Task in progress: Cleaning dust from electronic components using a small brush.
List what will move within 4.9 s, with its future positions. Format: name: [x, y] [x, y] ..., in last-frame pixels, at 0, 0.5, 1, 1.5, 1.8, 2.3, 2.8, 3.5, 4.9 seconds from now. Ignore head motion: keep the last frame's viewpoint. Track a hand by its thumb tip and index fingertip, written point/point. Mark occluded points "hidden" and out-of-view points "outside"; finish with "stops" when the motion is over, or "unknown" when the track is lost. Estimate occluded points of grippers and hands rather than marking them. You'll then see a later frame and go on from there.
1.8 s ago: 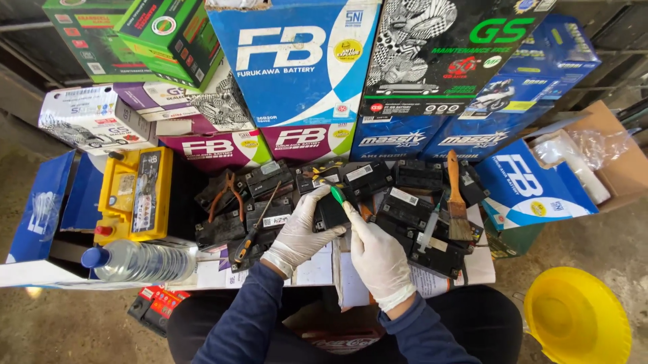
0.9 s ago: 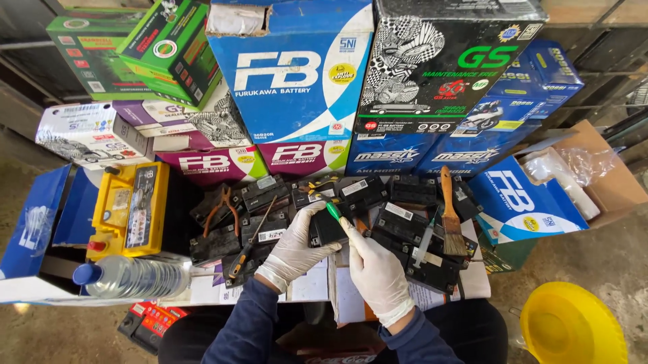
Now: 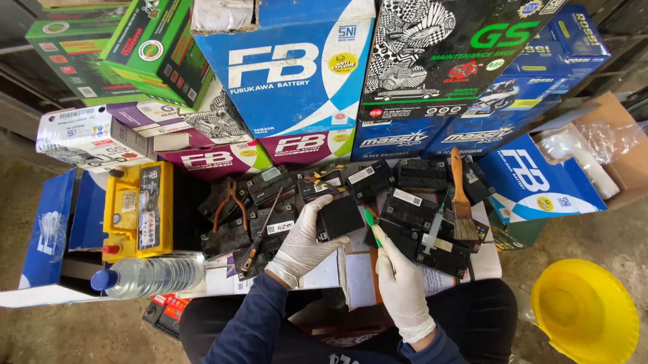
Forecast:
green toothbrush: [377, 235] [361, 233] [355, 227] [366, 223] [353, 225] [349, 227] [349, 229] [353, 224] [366, 233]
right hand: [384, 256]/[377, 229] [364, 253]/[359, 225] [360, 249]/[355, 219] [376, 244]/[367, 219] [363, 247]/[353, 219] [357, 250]/[349, 220] [355, 248]/[349, 221] [358, 245]/[352, 215] [374, 254]/[366, 227]

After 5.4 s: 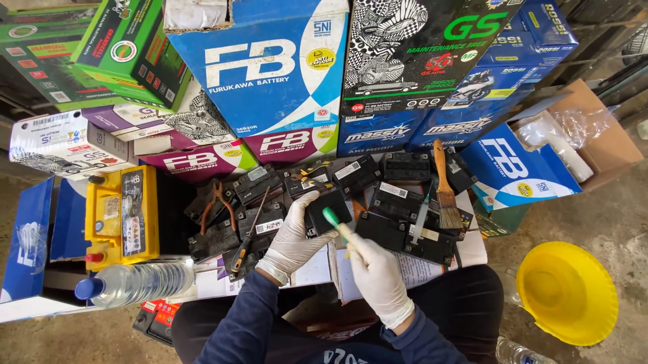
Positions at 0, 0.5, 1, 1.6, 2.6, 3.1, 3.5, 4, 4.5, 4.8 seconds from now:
green toothbrush: [343, 232] [351, 225] [335, 234] [351, 224] [347, 228] [331, 239] [331, 244] [343, 239] [348, 226] [337, 231]
right hand: [353, 249]/[344, 224] [356, 244]/[350, 217] [343, 252]/[334, 229] [360, 242]/[353, 217] [355, 245]/[348, 221] [337, 257]/[330, 232] [338, 261]/[329, 240] [350, 258]/[341, 234] [357, 242]/[350, 217] [345, 247]/[336, 224]

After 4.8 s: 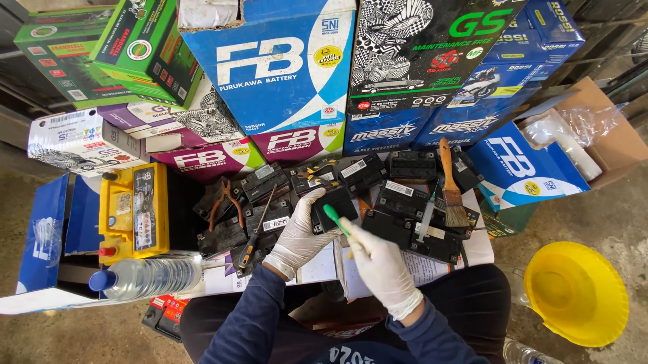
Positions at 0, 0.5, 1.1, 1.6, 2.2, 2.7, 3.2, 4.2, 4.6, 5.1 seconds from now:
green toothbrush: [344, 227] [343, 216] [361, 214] [347, 218] [353, 216] [365, 219] [357, 216] [348, 215] [342, 215] [337, 225]
left hand: [341, 229]/[323, 191] [339, 232]/[322, 189] [340, 231]/[323, 191] [340, 229]/[324, 191] [341, 230]/[325, 190] [333, 221]/[302, 194] [328, 219]/[301, 198] [328, 220]/[302, 199] [327, 224]/[304, 203] [328, 225]/[304, 203]
right hand: [353, 243]/[343, 220] [357, 233]/[344, 209] [368, 229]/[359, 205] [350, 234]/[345, 211] [356, 234]/[349, 208] [370, 234]/[361, 216] [360, 233]/[355, 208] [353, 232]/[346, 204] [347, 234]/[339, 207] [347, 240]/[335, 217]

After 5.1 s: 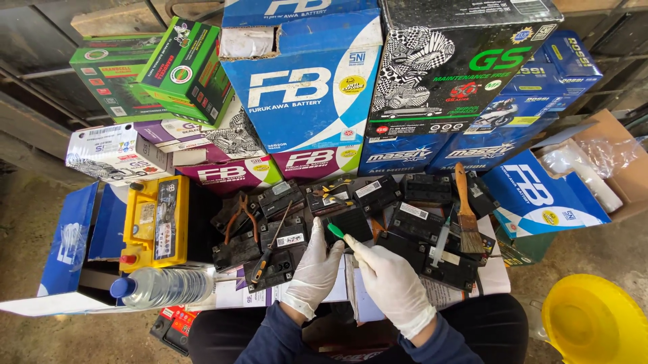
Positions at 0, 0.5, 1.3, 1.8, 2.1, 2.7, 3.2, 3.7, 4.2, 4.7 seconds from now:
green toothbrush: [349, 243] [347, 245] [345, 223] [368, 235] [366, 239] [368, 237] [367, 229] [378, 244] [379, 268] [380, 228]
left hand: [340, 243]/[317, 220] [341, 242]/[317, 219] [341, 240]/[322, 217] [340, 241]/[322, 217] [340, 241]/[321, 217] [341, 240]/[319, 213] [340, 240]/[329, 207] stops
right hand: [359, 258]/[347, 235] [358, 260]/[343, 238] [352, 237]/[342, 215] [375, 251]/[366, 227] [374, 258]/[365, 232] [374, 255]/[368, 229] [374, 245]/[366, 221] [383, 262]/[377, 235] [388, 287]/[378, 259] [390, 246]/[380, 223]

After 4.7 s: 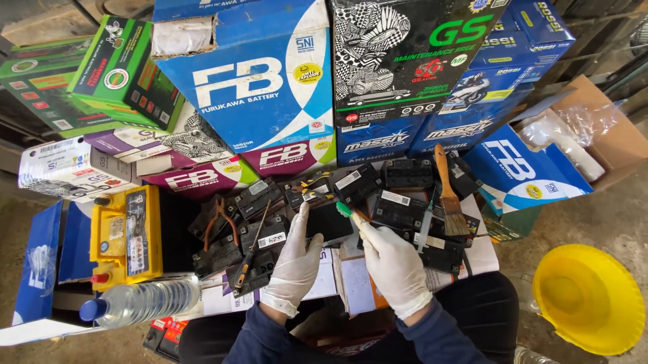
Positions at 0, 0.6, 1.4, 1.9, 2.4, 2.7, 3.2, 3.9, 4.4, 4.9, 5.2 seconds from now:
green toothbrush: [357, 221] [336, 222] [359, 249] [349, 246] [338, 234] [382, 236] [385, 234] [345, 240] [338, 238] [339, 235] [373, 222]
left hand: [318, 235]/[307, 204] [324, 233]/[310, 198] [320, 236]/[307, 204] [320, 236]/[307, 204] [320, 236]/[300, 210] [321, 234]/[301, 208] [320, 235]/[300, 208] [320, 235]/[300, 208] [320, 238]/[300, 216] stops
right hand: [368, 238]/[356, 216] [345, 238]/[331, 220] [367, 268]/[358, 245] [358, 264]/[348, 240] [349, 253]/[337, 228] [387, 256]/[384, 232] [392, 254]/[388, 233] [359, 258]/[344, 234] [349, 253]/[335, 231] [352, 252]/[335, 232] [383, 243]/[372, 217]

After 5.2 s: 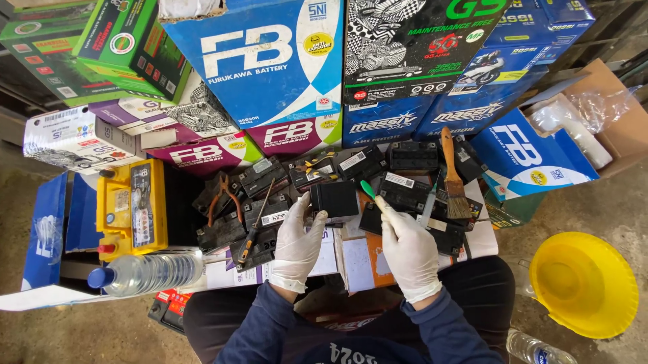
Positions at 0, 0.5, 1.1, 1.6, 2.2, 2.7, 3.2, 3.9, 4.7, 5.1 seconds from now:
green toothbrush: [380, 203] [374, 192] [358, 175] [370, 183] [344, 208] [348, 216] [357, 232] [351, 219] [344, 201] [360, 234]
small black battery: [334, 200] [334, 199] [336, 198] [346, 199] [321, 209] [319, 206] stops
left hand: [324, 213]/[309, 195] [324, 210]/[309, 190] [371, 226]/[306, 190] [361, 220]/[323, 176] [324, 237]/[314, 178] [333, 229]/[313, 178] [336, 228]/[315, 177] [334, 224]/[315, 180] [336, 226]/[316, 177] [331, 221]/[314, 179]
right hand: [388, 224]/[379, 199] [382, 208]/[378, 187] [352, 185]/[351, 177] [363, 195]/[361, 189] [352, 219]/[349, 212] [357, 223]/[351, 214] [365, 247]/[364, 235] [356, 231]/[359, 221] [348, 209]/[349, 203] [366, 248]/[367, 237]

